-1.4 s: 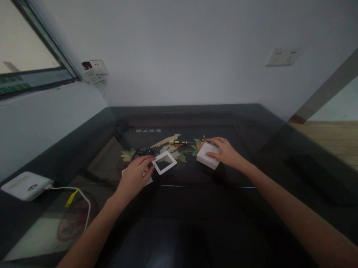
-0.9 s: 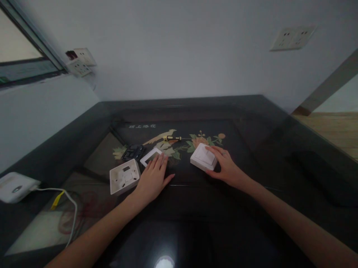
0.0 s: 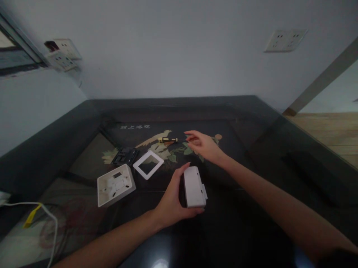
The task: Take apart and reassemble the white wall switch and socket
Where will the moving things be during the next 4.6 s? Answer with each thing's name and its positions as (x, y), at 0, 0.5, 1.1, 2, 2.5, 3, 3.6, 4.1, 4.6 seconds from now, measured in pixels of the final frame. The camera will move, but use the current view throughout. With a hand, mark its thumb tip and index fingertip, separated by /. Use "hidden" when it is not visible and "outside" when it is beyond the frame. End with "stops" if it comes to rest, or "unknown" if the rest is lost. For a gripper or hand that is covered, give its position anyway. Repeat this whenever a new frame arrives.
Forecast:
yellow and black screwdriver: (171, 140) (184, 138) (220, 132) (211, 152) (205, 161) (206, 142) (213, 146) (203, 161) (219, 161)
white switch box with dark mechanism: (194, 187) (196, 191) (193, 194) (193, 195) (195, 200) (199, 213) (196, 215) (198, 213) (199, 211)
white switch cover frame: (201, 186) (202, 190) (201, 190) (202, 190) (205, 194) (210, 207) (207, 211) hidden hidden
left hand: (204, 212)/(189, 164) (206, 224)/(191, 165) (206, 219)/(189, 164) (206, 220)/(189, 162) (206, 225)/(198, 177) (205, 237)/(203, 191) (203, 238)/(199, 188) unknown
right hand: (188, 144)/(184, 134) (160, 141)/(159, 135) (221, 84)/(221, 114) (225, 83)/(224, 135) (217, 96)/(221, 143) (201, 120)/(208, 165) (208, 115)/(215, 151) (204, 162)/(212, 188) (195, 155)/(229, 174)

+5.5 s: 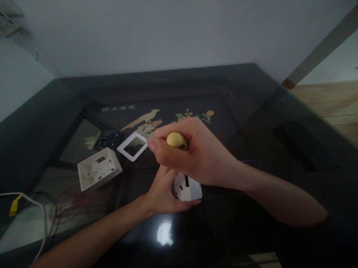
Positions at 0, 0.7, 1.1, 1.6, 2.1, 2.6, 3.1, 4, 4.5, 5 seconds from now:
yellow and black screwdriver: (177, 142) (215, 112) hidden hidden (168, 117) (156, 134) hidden (200, 141) (96, 201) (99, 183)
white switch box with dark mechanism: (188, 187) (185, 178) (187, 180) (187, 181) (187, 179) (187, 177) (185, 174) (185, 177) hidden hidden
white switch cover frame: hidden (197, 175) (192, 175) (190, 172) (187, 176) (186, 209) (181, 197) hidden hidden hidden
left hand: (196, 203)/(191, 167) (195, 206)/(184, 168) (195, 203)/(187, 160) (200, 202)/(188, 160) (199, 202)/(188, 161) (198, 197)/(186, 161) (196, 194)/(185, 156) (196, 190)/(186, 155) unknown
right hand: (147, 147)/(179, 161) (165, 108)/(206, 141) unknown

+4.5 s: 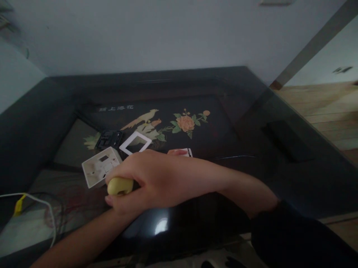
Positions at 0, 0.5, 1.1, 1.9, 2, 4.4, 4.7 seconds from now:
yellow and black screwdriver: (123, 186) (130, 170) (211, 188) (206, 143) (205, 142) (150, 142) (181, 112)
white switch box with dark mechanism: hidden hidden (183, 162) (183, 163) (183, 162) (185, 187) (178, 162)
white switch cover frame: hidden hidden (190, 159) (191, 161) (191, 160) (207, 197) (207, 197)
right hand: (103, 215)/(130, 205) (104, 198)/(139, 192) (197, 187)/(194, 156) (231, 65)/(229, 129) (211, 80)/(223, 129) (121, 158)/(165, 169) (157, 80)/(179, 111)

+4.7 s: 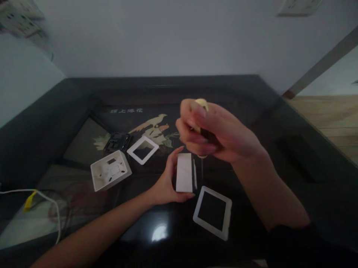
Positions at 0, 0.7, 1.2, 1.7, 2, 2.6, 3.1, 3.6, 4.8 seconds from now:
yellow and black screwdriver: (202, 134) (241, 166) (236, 168) (237, 166) (246, 161) (241, 162) (239, 164) (233, 167) (217, 175)
white switch box with dark mechanism: (186, 173) (184, 167) (183, 162) (186, 163) (191, 166) (191, 168) (191, 168) (188, 170) (188, 171)
white rocker button: hidden (193, 165) (191, 158) (190, 165) (197, 165) (196, 166) (195, 166) (193, 168) (194, 174)
white rocker button: hidden (186, 158) (182, 155) (181, 157) (183, 162) (183, 167) (183, 169) (181, 171) (180, 172)
left hand: (195, 196)/(184, 150) (193, 181)/(177, 146) (189, 172)/(173, 145) (186, 182)/(186, 150) (187, 187)/(185, 154) (192, 180)/(190, 153) (192, 180)/(191, 156) (190, 179)/(191, 156) (189, 182)/(193, 159)
right hand: (184, 105)/(197, 130) (250, 147)/(245, 155) (242, 151)/(240, 159) (245, 151)/(244, 156) (261, 147)/(259, 151) (254, 150)/(252, 155) (245, 169)/(247, 166) (242, 175)/(230, 166) (218, 175)/(211, 174)

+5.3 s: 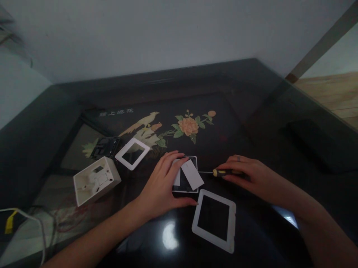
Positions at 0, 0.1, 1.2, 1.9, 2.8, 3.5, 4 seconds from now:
yellow and black screwdriver: (222, 173) (222, 176) (233, 152) (233, 167) (224, 167) stops
white rocker button: (192, 174) (191, 176) (191, 139) stops
left hand: (197, 205)/(190, 160) (197, 198)/(191, 160) (193, 148)/(191, 129) (180, 189)/(178, 159) (183, 195)/(181, 165) stops
right hand: (223, 177)/(214, 172) (223, 180)/(213, 175) (239, 155)/(227, 151) (241, 160)/(244, 159) (229, 158)/(231, 160) (228, 156)/(230, 161) (230, 155)/(231, 160)

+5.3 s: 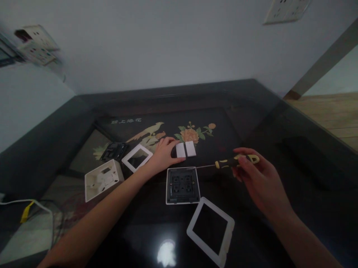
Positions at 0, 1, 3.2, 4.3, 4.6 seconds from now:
yellow and black screwdriver: (227, 163) (229, 175) (189, 160) (188, 162) (191, 159)
left hand: (183, 157)/(181, 141) (171, 171)/(180, 168) stops
right hand: (235, 154)/(234, 153) (238, 168)/(241, 168) (192, 157)/(178, 151) (186, 166)/(174, 154) (189, 157)/(176, 148)

